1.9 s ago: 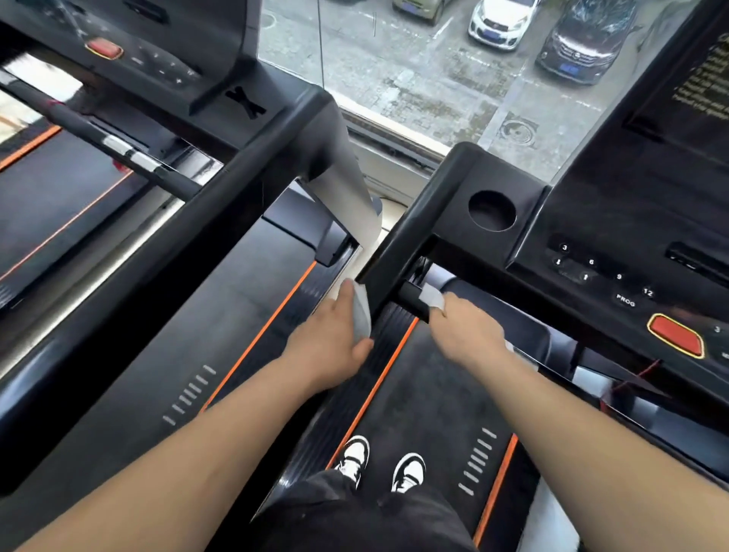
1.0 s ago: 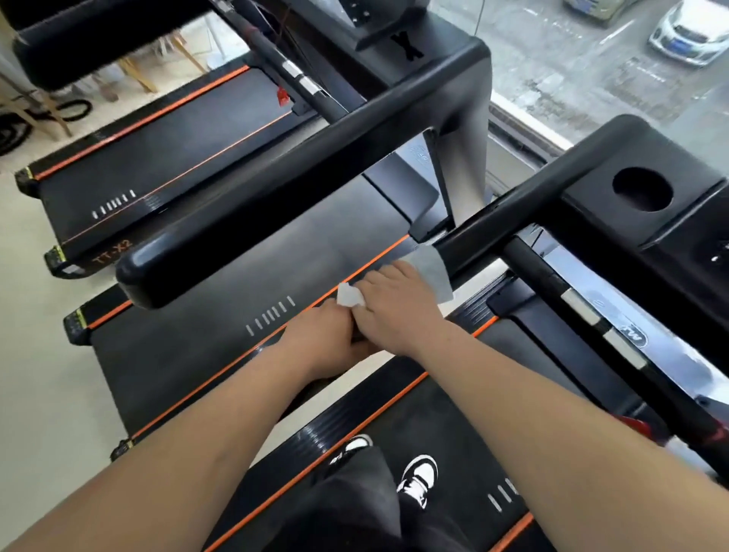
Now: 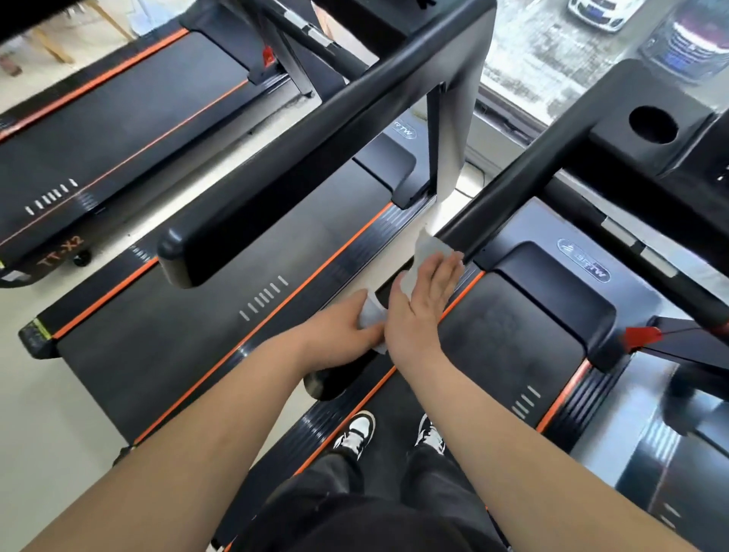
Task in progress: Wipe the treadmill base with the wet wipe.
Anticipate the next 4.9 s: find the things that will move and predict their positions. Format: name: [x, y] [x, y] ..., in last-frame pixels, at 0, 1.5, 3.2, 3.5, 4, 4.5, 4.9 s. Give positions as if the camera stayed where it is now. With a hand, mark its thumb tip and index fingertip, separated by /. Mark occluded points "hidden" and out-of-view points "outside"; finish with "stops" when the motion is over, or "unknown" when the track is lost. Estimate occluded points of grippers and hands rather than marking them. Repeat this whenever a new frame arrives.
white wet wipe: [417, 267] [449, 245] [516, 230] [443, 297] [361, 381] [427, 410] [627, 450]
left hand: [392, 325]/[377, 318] [417, 301]/[407, 272] [483, 197]/[482, 224] [442, 238]/[449, 264] [360, 313]/[352, 312] [427, 416]/[423, 400] [664, 422]/[622, 424]
right hand: [403, 281]/[437, 258] [419, 252]/[410, 230] [510, 213]/[488, 211] [472, 261]/[433, 258] [388, 334]/[354, 333] [479, 377]/[451, 384] [701, 437]/[634, 410]

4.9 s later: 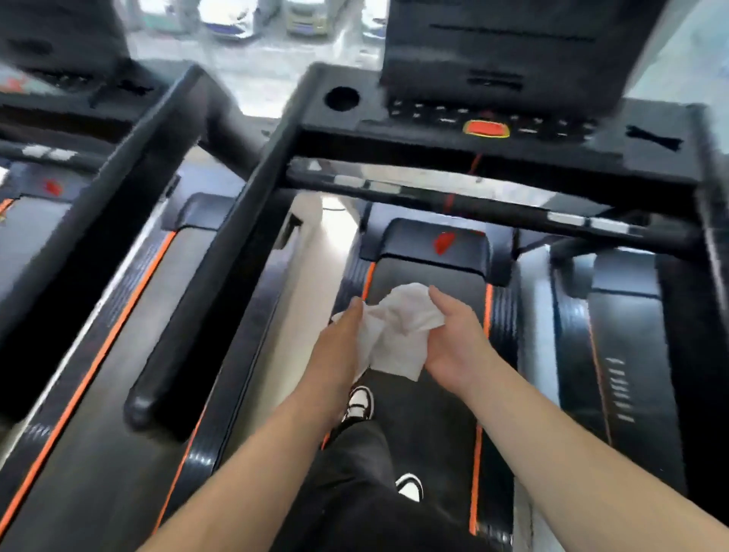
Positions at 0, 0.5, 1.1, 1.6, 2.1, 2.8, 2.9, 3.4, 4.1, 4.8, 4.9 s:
white wet wipe: [396, 329] [525, 305] [534, 350] [501, 353] [492, 349] [482, 302] [477, 289] [442, 243] [432, 240] [449, 222] [454, 218]
left hand: [371, 292]/[384, 313] [516, 282]/[516, 280] [534, 336]/[534, 338] [500, 342]/[508, 346] [518, 339]/[512, 342] [479, 289]/[482, 289] [473, 277]/[478, 279] [444, 227]/[443, 223] [433, 253]/[441, 247] [450, 233]/[460, 222] [456, 231]/[465, 219]
right hand: [439, 289]/[408, 298] [560, 300]/[555, 303] [551, 344]/[543, 334] [510, 353]/[510, 347] [506, 333]/[503, 340] [494, 294]/[487, 298] [489, 279]/[485, 284] [452, 235]/[446, 234] [465, 252]/[477, 231] [467, 258]/[491, 229] [467, 258]/[490, 229]

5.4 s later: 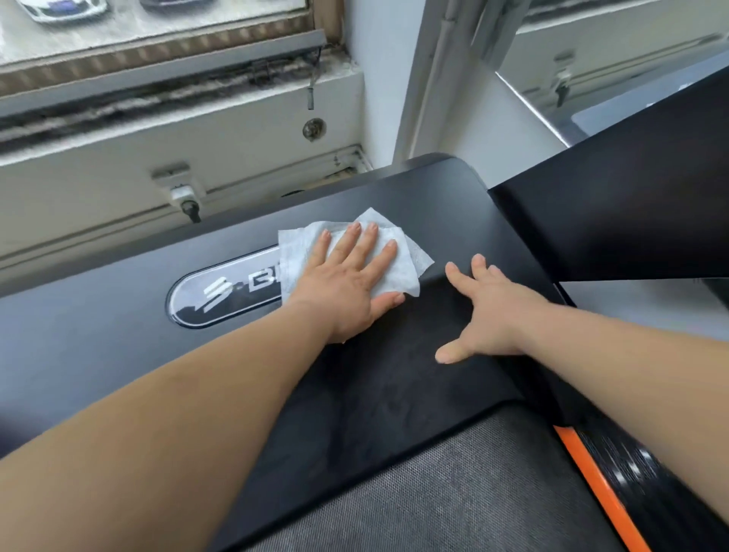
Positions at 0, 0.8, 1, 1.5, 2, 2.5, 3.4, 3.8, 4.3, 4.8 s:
white wet wipe: [353, 257] [125, 388] [143, 317] [159, 289] [151, 355] [65, 340] [197, 254] [122, 282] [176, 310] [95, 412]
left hand: [399, 291]/[391, 239] [202, 382]/[163, 323] [210, 303]/[174, 262] [199, 295]/[191, 252] [178, 353]/[178, 302] [113, 317]/[90, 283] [239, 246]/[228, 217] [175, 265]/[157, 235] [228, 302]/[205, 264] [161, 408]/[117, 369]
right hand: [439, 356]/[448, 255] [275, 369]/[294, 242] [278, 371]/[293, 246] [276, 374]/[294, 246] [275, 376]/[295, 245] [274, 379]/[292, 246] [274, 377]/[290, 247] [276, 375]/[292, 244] [277, 376]/[291, 245] [277, 382]/[291, 248]

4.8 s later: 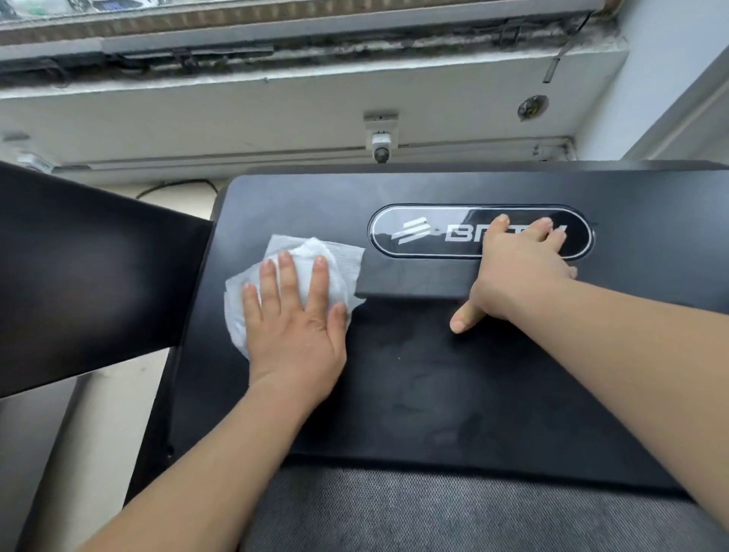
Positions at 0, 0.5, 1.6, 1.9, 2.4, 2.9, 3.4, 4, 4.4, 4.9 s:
white wet wipe: [294, 290] [243, 306] [473, 406] [363, 385] [404, 363] [563, 327] [642, 443] [583, 269] [574, 223] [581, 173]
left hand: [339, 311]/[317, 263] [284, 306]/[256, 269] [525, 457]/[524, 393] [403, 418]/[392, 360] [445, 395]/[436, 331] [590, 382]/[615, 328] [642, 481]/[681, 439] [624, 306]/[626, 241] [622, 247]/[617, 201] [644, 172]/[619, 161]
right hand: [448, 337]/[505, 213] [449, 338]/[504, 213] [558, 395]/[583, 330] [541, 396]/[580, 338] [565, 388]/[581, 336] outside/[722, 317] outside [681, 335]/[719, 266] [668, 343]/[678, 227] [671, 342]/[683, 219]

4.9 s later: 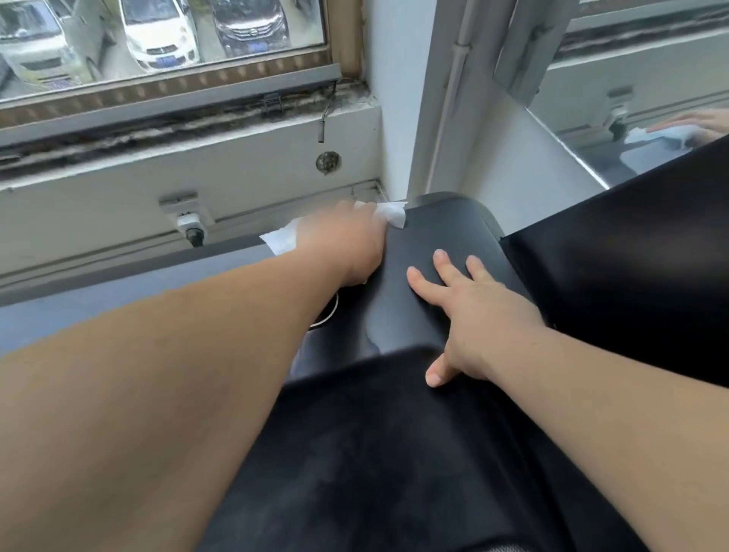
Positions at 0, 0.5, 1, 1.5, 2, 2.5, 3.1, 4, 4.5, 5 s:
white wet wipe: [334, 228] [330, 256] [397, 206] [383, 228] [357, 341] [399, 297] [428, 220] [465, 343] [488, 505] [438, 479]
left hand: [377, 218]/[367, 208] [364, 281]/[366, 238] [432, 209]/[429, 194] [406, 236]/[411, 203] [409, 387]/[401, 324] [449, 329]/[439, 274] [477, 240]/[469, 205] [532, 382]/[522, 323] outside/[509, 464] [475, 531]/[481, 448]
right hand: [426, 381]/[403, 259] [420, 379]/[402, 256] [430, 376]/[403, 256] [430, 379]/[405, 257] [426, 382]/[408, 264] [495, 440]/[490, 327] [499, 432]/[484, 324] [608, 441]/[596, 387] [637, 473]/[601, 404] [636, 478]/[609, 415]

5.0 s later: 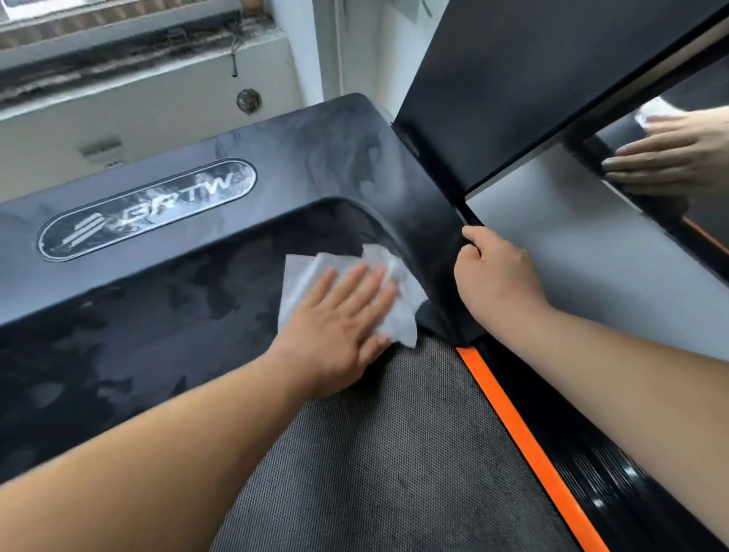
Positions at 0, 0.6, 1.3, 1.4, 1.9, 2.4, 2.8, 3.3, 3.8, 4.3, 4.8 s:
white wet wipe: [351, 296] [390, 228] [318, 199] [346, 247] [392, 280] outside [465, 73] [474, 44] outside [415, 108] [455, 2]
left hand: [381, 323]/[383, 270] [429, 250]/[425, 206] [352, 227]/[337, 187] [374, 273]/[359, 226] [380, 245]/[384, 271] outside outside/[504, 42] outside/[511, 27] [535, 3]/outside [442, 80]/[446, 106] outside
right hand: [478, 249]/[466, 222] [519, 210]/[475, 236] [453, 222]/[441, 236] [449, 223]/[439, 231] [470, 199]/[476, 233] [723, 66]/[695, 33] outside/[719, 13] outside outside [603, 8]/[627, 22] [605, 1]/[630, 7]

